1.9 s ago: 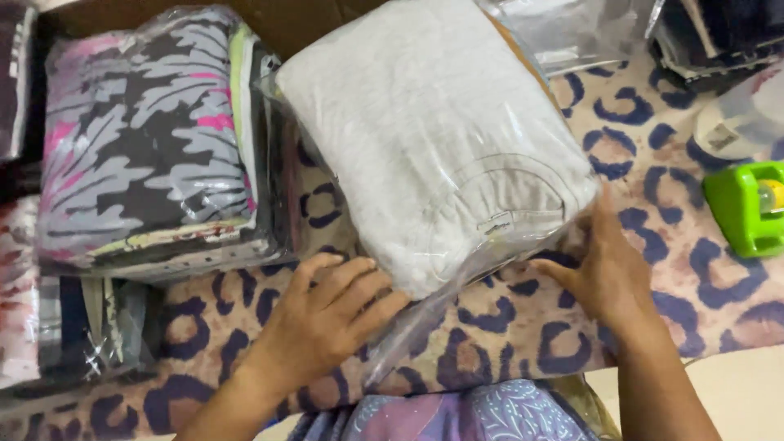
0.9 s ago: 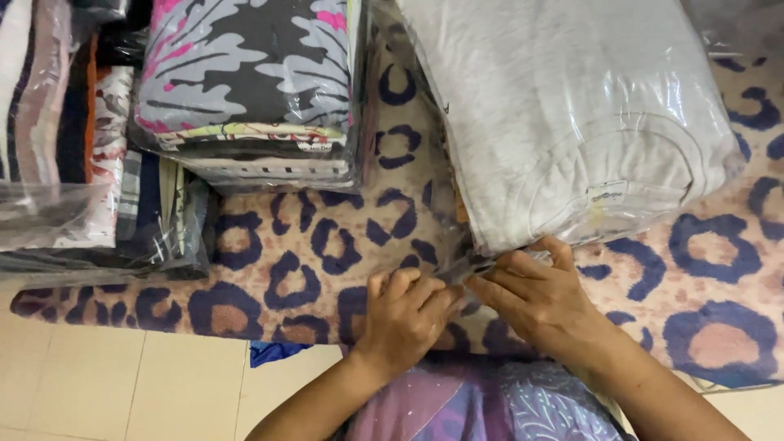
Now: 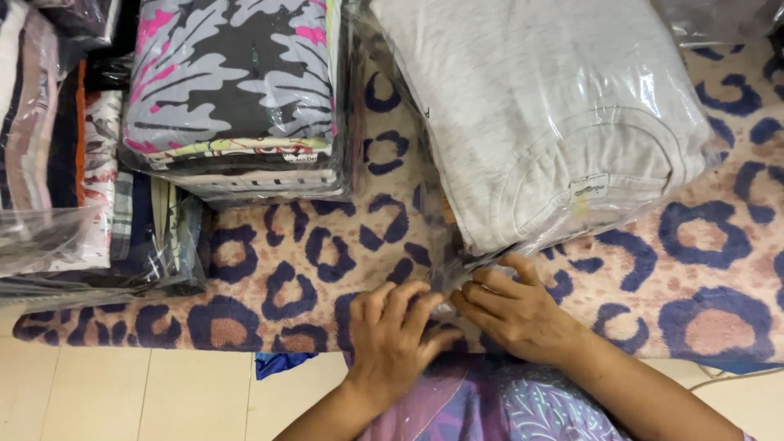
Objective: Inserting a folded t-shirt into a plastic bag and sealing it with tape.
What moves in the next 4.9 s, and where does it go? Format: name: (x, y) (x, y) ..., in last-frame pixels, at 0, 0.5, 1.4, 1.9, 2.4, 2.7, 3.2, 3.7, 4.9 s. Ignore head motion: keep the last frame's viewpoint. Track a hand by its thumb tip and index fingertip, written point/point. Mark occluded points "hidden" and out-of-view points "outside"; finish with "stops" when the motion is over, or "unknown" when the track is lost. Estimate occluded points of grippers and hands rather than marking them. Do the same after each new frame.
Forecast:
clear plastic bag of folded t-shirts with a light grey shirt on top: (545, 104) (545, 104) (542, 101) (543, 87) (539, 94) (548, 91) (545, 99) (541, 95) (542, 84)
left hand: (451, 315)/(437, 298) (436, 303)/(479, 296) (489, 268)/(482, 265) (522, 256)/(516, 257) (414, 162)/(371, 116) (418, 81)/(398, 54) (381, 26)/(348, 4) (420, 26)/(378, 11) (404, 45)/(379, 25)
right hand: (466, 300)/(455, 294) (440, 333)/(448, 323) (487, 303)/(520, 268) (524, 270)/(534, 278) (528, 251)/(538, 260) (526, 256)/(539, 267) (775, 107)/(774, 48) outside outside

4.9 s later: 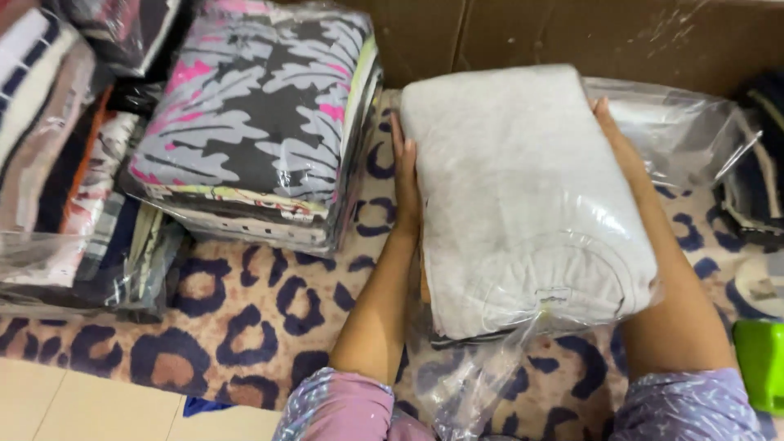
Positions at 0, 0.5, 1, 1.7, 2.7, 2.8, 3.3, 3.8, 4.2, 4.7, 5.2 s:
clear plastic bag of folded t-shirts with a light grey shirt on top: (527, 202) (524, 194) (530, 203) (530, 203) (519, 214) (517, 211) (516, 215) (512, 206) (507, 204) (510, 201) (503, 198)
left hand: (410, 141)/(391, 115) (409, 141)/(396, 114) (384, 183)/(372, 158) outside/(441, 417) outside/(414, 383) (421, 427)/(420, 391) (388, 408)/(404, 379) (447, 374)/(457, 366) (488, 355)/(477, 355) (489, 358)/(476, 353) (503, 367)/(540, 370)
right hand: (571, 75)/(568, 62) outside/(503, 35) (633, 125)/(610, 116) (617, 378)/(619, 368) (438, 419)/(432, 415) (437, 414)/(430, 408) (385, 431)/(397, 394) (443, 432)/(461, 427) (471, 393)/(509, 368) (515, 355)/(529, 377) (523, 337)/(530, 354)

